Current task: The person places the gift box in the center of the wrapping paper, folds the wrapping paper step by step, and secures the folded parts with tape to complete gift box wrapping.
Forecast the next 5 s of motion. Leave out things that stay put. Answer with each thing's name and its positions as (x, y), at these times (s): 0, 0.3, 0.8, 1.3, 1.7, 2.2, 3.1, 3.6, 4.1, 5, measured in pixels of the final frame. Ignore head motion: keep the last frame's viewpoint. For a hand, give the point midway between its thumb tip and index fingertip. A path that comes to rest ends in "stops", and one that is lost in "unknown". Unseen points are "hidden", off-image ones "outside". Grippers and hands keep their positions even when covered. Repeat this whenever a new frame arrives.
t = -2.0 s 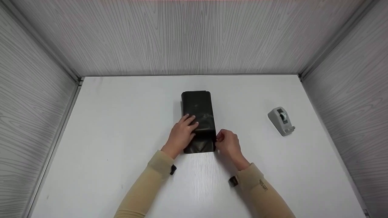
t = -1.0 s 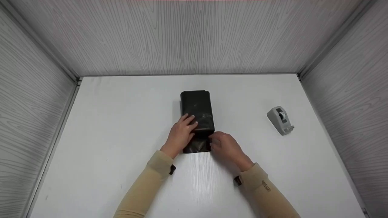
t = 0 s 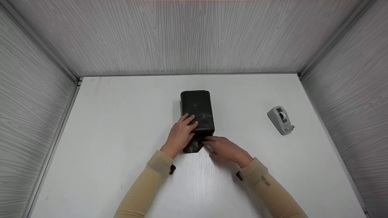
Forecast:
right hand: (204, 144) (205, 145) (204, 147) (195, 160) (206, 145) (207, 146) (201, 153) (200, 154) (197, 158) (206, 122)

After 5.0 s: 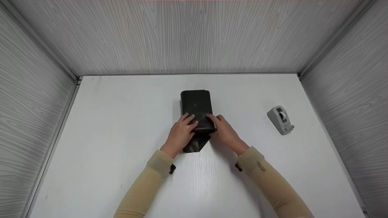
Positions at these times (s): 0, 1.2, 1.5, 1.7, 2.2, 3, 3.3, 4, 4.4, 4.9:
left hand: (194, 124) (194, 124) (193, 126) (192, 126) (181, 129) (182, 132) (181, 131) (181, 130) (180, 130) (181, 134)

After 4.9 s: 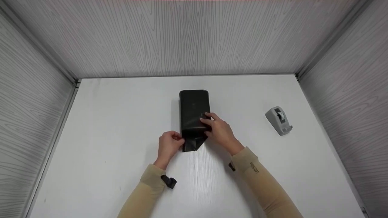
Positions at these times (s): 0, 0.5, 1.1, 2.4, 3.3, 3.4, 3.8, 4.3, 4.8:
left hand: (180, 135) (179, 139) (180, 142) (186, 141) (189, 142) (189, 143) (189, 141) (188, 144) (192, 151)

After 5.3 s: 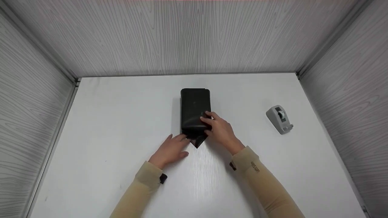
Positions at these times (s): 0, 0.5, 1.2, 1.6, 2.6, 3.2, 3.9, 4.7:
left hand: (187, 143) (186, 143) (191, 150) (190, 146) (196, 152) (198, 145) (195, 143) (197, 130)

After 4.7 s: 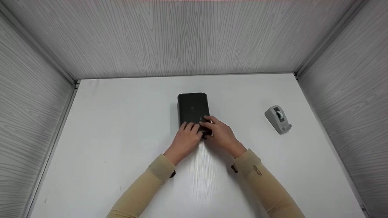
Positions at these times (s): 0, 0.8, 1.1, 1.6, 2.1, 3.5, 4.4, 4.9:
left hand: (196, 131) (196, 129) (188, 128) (188, 126) stops
right hand: (200, 126) (198, 126) (198, 127) (199, 126) (198, 126) (199, 126) (224, 115) (277, 114)

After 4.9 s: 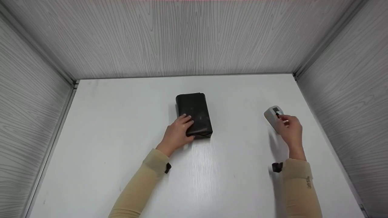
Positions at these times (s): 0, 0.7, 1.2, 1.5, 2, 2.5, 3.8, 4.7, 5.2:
right hand: (276, 115) (283, 119) (281, 120) (281, 121) (282, 120) (282, 123) (285, 132) (285, 130) (288, 132)

